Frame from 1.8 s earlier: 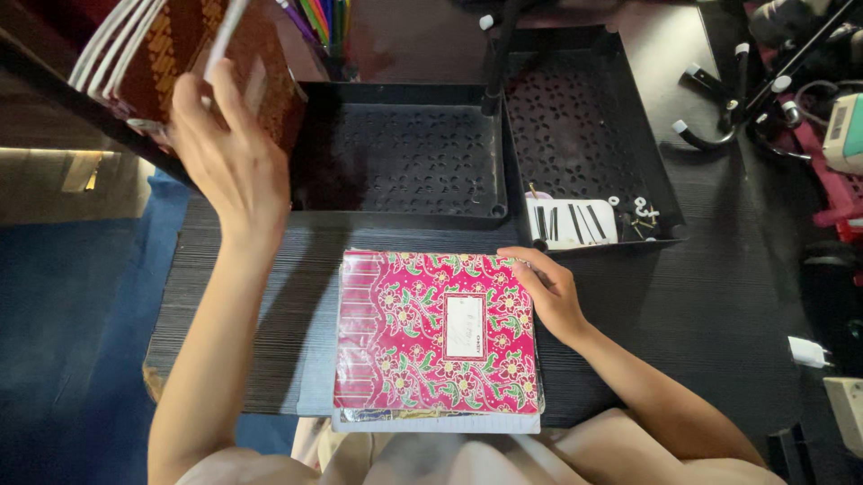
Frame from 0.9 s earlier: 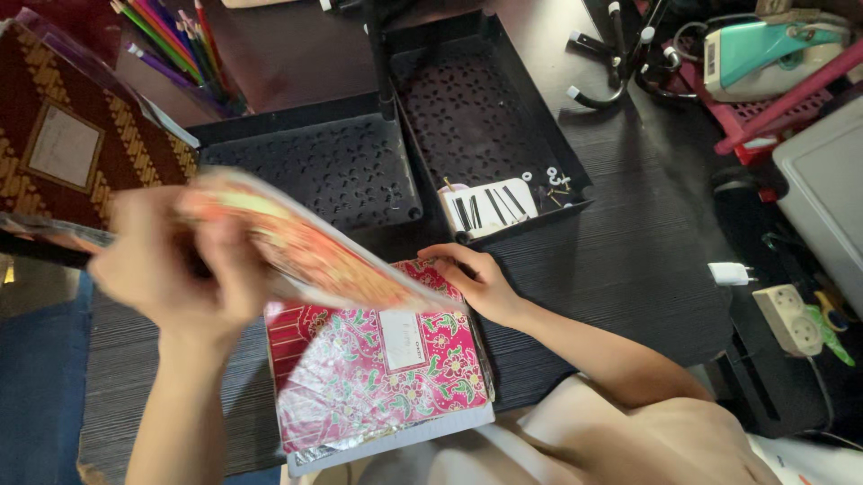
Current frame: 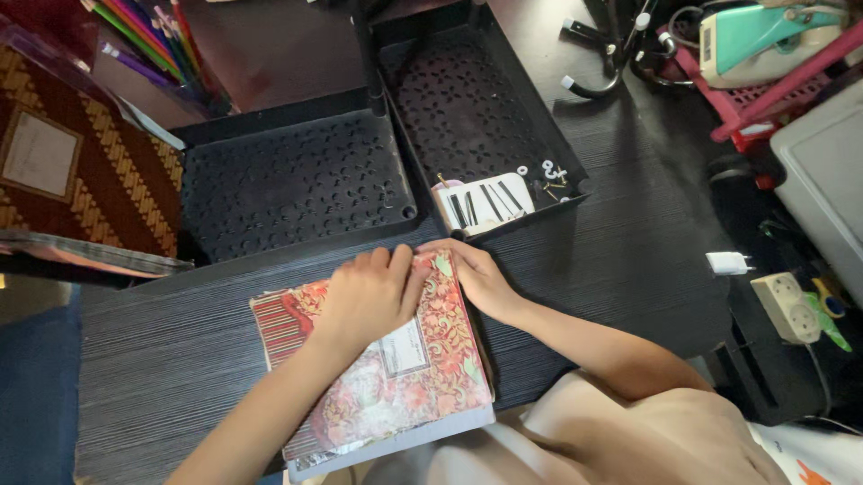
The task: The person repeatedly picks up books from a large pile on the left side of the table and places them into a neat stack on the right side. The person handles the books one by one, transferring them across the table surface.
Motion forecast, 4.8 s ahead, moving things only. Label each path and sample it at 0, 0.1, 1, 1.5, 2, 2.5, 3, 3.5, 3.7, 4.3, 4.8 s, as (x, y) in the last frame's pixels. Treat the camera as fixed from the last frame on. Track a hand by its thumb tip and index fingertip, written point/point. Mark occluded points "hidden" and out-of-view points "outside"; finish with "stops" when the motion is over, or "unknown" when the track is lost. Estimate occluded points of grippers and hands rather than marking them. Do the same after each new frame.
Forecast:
brown notebook with diagonal yellow stripes: (74, 164) (74, 164) (84, 153) (215, 175) (355, 354) (366, 365) stops
red and white geometric notebook: hidden hidden outside outside outside outside (34, 154) (34, 166) (72, 150) (214, 183) (354, 346)
left hand: (425, 269)/(400, 272) (425, 277)/(408, 260) (65, 206)/(15, 170) (119, 198)/(108, 182) (405, 255)/(387, 258) (413, 271)/(409, 249) (90, 193)/(11, 170) (64, 210)/outside (81, 203)/(15, 161) (87, 200)/(53, 196) (413, 253)/(376, 258)
right hand: (445, 249)/(421, 253) (457, 241)/(423, 253) (441, 265)/(423, 264) (438, 260)/(423, 260) (438, 260)/(422, 253) (436, 270)/(423, 238) (443, 267)/(428, 254) (441, 269)/(425, 254) (441, 268)/(427, 253) (440, 268)/(428, 256) (446, 262)/(428, 248)

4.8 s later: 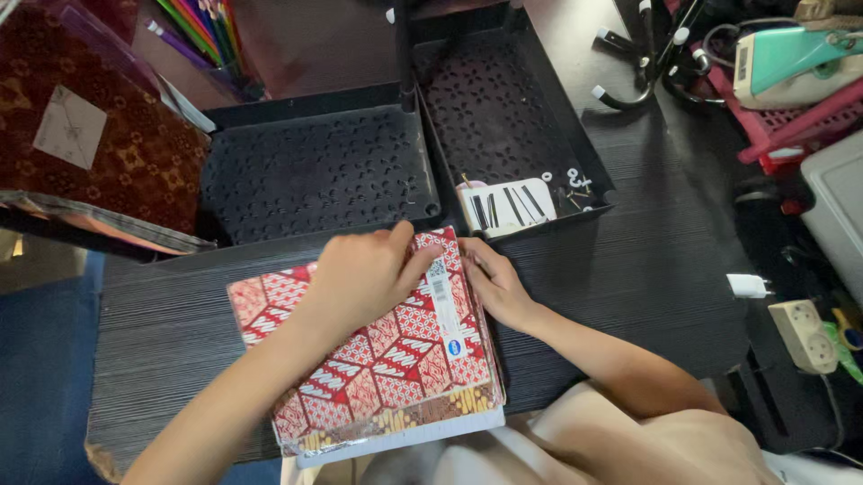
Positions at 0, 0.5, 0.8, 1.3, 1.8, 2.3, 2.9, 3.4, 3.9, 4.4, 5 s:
red and white geometric notebook: (371, 337) (386, 353) stops
red-brown diamond batik notebook: (94, 135) (94, 135) (94, 135) (138, 120) (302, 160) (367, 346) (384, 356) stops
yellow-brown lattice batik notebook: hidden hidden hidden (61, 138) (61, 138) (61, 138) (61, 138) (103, 117) (97, 127) (246, 156) (365, 332)
left hand: (437, 249)/(400, 252) (447, 276)/(429, 258) (313, 178)/(276, 152) (129, 165)/(95, 111) (219, 162)/(209, 145) (419, 250)/(407, 235) (452, 274)/(446, 242) (83, 145)/(20, 100) (75, 151)/(29, 120) (258, 201)/(250, 175) (398, 239)/(371, 214)

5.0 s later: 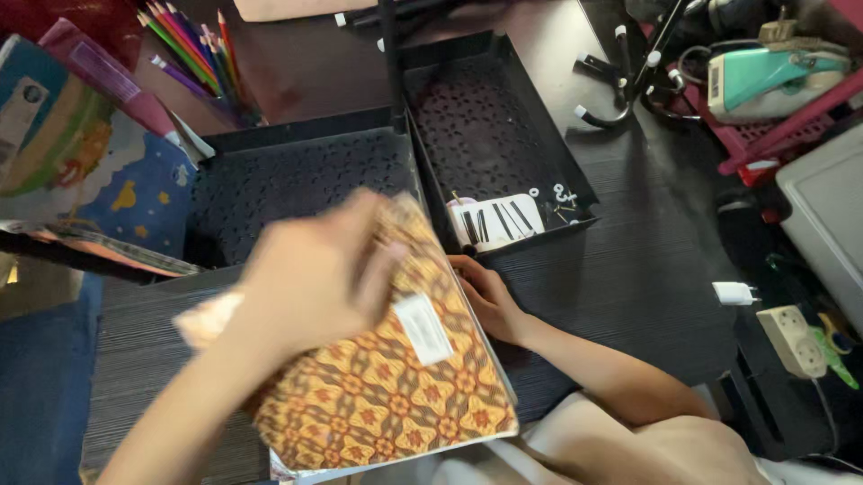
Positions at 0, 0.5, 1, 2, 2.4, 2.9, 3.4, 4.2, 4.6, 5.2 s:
red-brown diamond batik notebook: (386, 367) (386, 367) (386, 367) (386, 367) (386, 367) (386, 367) (386, 367) (386, 367) (364, 277) (449, 205)
yellow-brown lattice batik notebook: (364, 344) (385, 373) (387, 373) (403, 308) (364, 294) (526, 49) (478, 97) (464, 107) (474, 82) (474, 82)
left hand: (395, 255)/(368, 232) (438, 303)/(425, 267) (441, 291)/(424, 275) (375, 262)/(357, 241) (255, 284)/(229, 281) (398, 310)/(386, 270) (399, 307)/(389, 263) (394, 300)/(386, 273) (284, 268)/(262, 254) (405, 342)/(377, 272)
right hand: (454, 280)/(435, 265) (498, 237)/(486, 224) (458, 258)/(453, 239) (503, 265)/(489, 237) (458, 332)/(442, 303) (577, 87)/(581, 60) (522, 107)/(517, 90) (508, 121)/(537, 75) (521, 173)/(474, 168) (529, 205)/(525, 177)

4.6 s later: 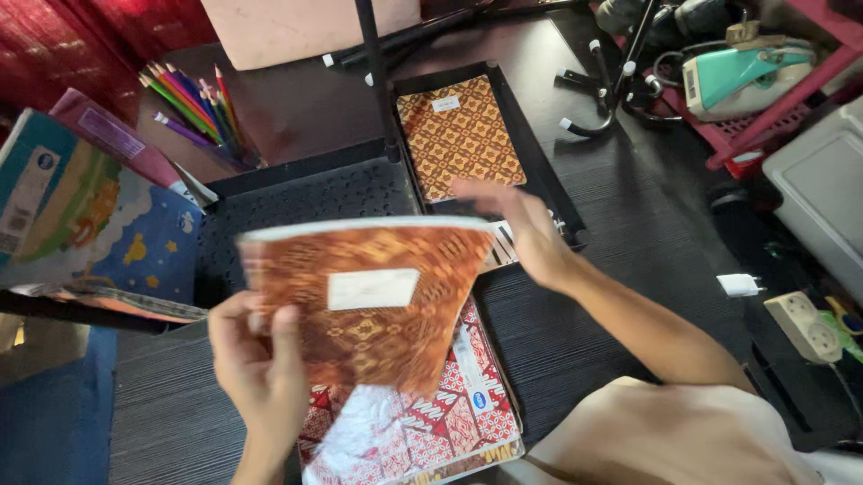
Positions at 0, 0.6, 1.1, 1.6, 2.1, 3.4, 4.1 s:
red and white geometric notebook: (411, 411) (411, 411) (411, 411) (411, 411) (411, 411) (398, 383) (372, 319)
red-brown diamond batik notebook: (367, 307) (443, 229) (489, 118) (471, 125) (449, 133) (458, 130) (461, 135)
left hand: (288, 308)/(266, 296) (412, 368)/(379, 301) (418, 362)/(390, 299) (419, 359)/(391, 294) (419, 357)/(391, 293) (413, 352)/(387, 308) (332, 336)/(273, 308)
right hand: (508, 194)/(463, 192) (520, 222)/(513, 195) (526, 110)/(526, 97) (514, 106)/(517, 95) (474, 122)/(490, 90) (483, 196)/(469, 141) (463, 310)/(445, 279)

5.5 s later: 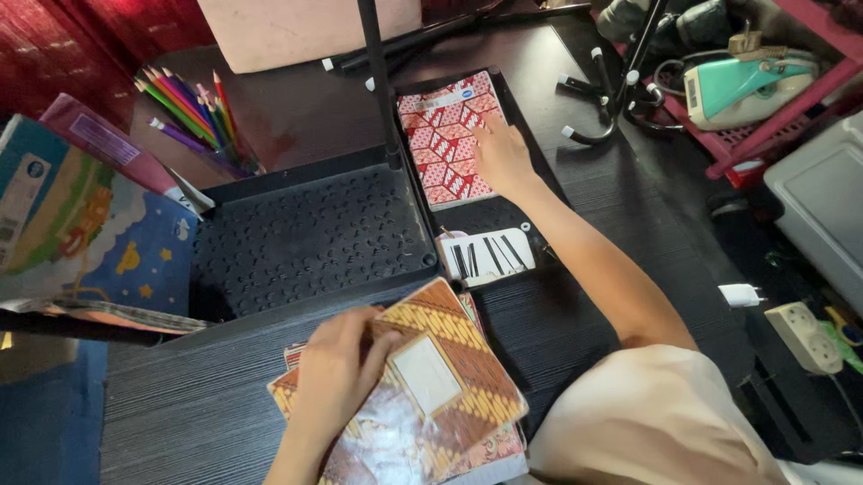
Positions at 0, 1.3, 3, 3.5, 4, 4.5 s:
brown notebook with diagonal yellow stripes: (398, 393) (465, 133) (456, 135) stops
left hand: (395, 338)/(376, 313) (412, 359)/(390, 316) (413, 360)/(390, 313) (379, 347)/(381, 324) (388, 340)/(381, 322) (409, 349)/(385, 310)
right hand: (474, 152)/(473, 134) (519, 145)/(517, 131) unknown

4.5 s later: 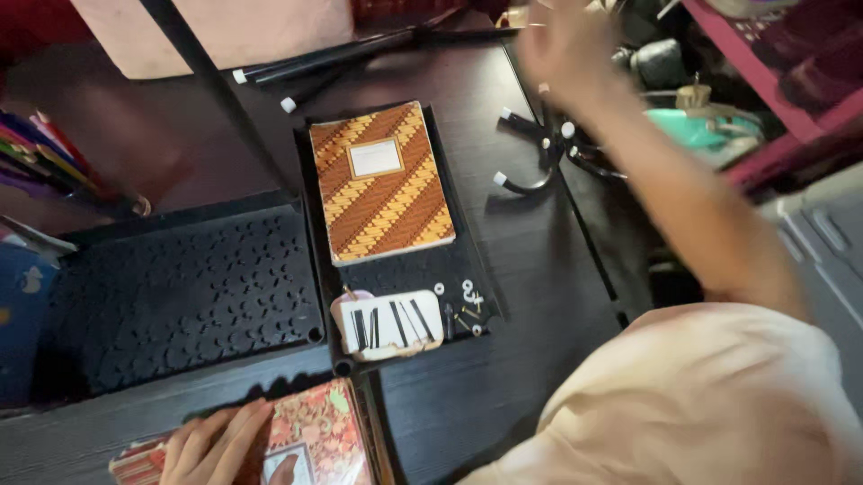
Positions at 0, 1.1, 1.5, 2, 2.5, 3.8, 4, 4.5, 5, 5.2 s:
pink floral notebook: hidden outside outside outside outside (268, 377) (308, 295) (380, 170) (374, 181) (374, 181)
orange floral notebook: (276, 451) (247, 448) (240, 444) (402, 181) (385, 183) (315, 219) (315, 219) (315, 219) hidden hidden
left hand: (285, 452)/(259, 404) outside/(89, 470) outside outside/(229, 444) outside/(214, 470) outside/(217, 446) outside/(218, 435) outside/(225, 428) stops
right hand: (498, 62)/(502, 46) (359, 482)/(329, 428) (351, 442)/(350, 425) (435, 214)/(433, 202) (418, 204)/(432, 182) (367, 371)/(364, 344) (394, 304)/(395, 279) (442, 171)/(443, 155) (429, 174)/(432, 157) (427, 175)/(431, 155)

